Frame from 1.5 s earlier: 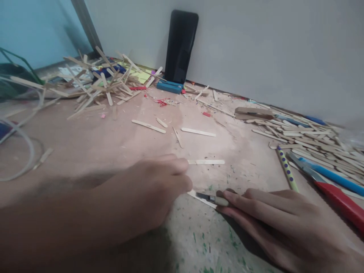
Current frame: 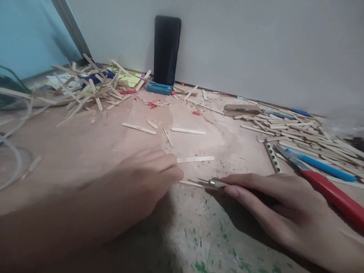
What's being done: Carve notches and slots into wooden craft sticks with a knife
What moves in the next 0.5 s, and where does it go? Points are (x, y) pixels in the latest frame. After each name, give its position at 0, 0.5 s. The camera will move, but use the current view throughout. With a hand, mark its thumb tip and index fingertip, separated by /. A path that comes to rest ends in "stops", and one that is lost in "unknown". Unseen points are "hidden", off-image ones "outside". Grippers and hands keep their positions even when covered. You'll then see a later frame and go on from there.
wooden craft stick: (196, 184) (197, 196)
left hand: (159, 173)/(170, 192) (174, 175)/(172, 195)

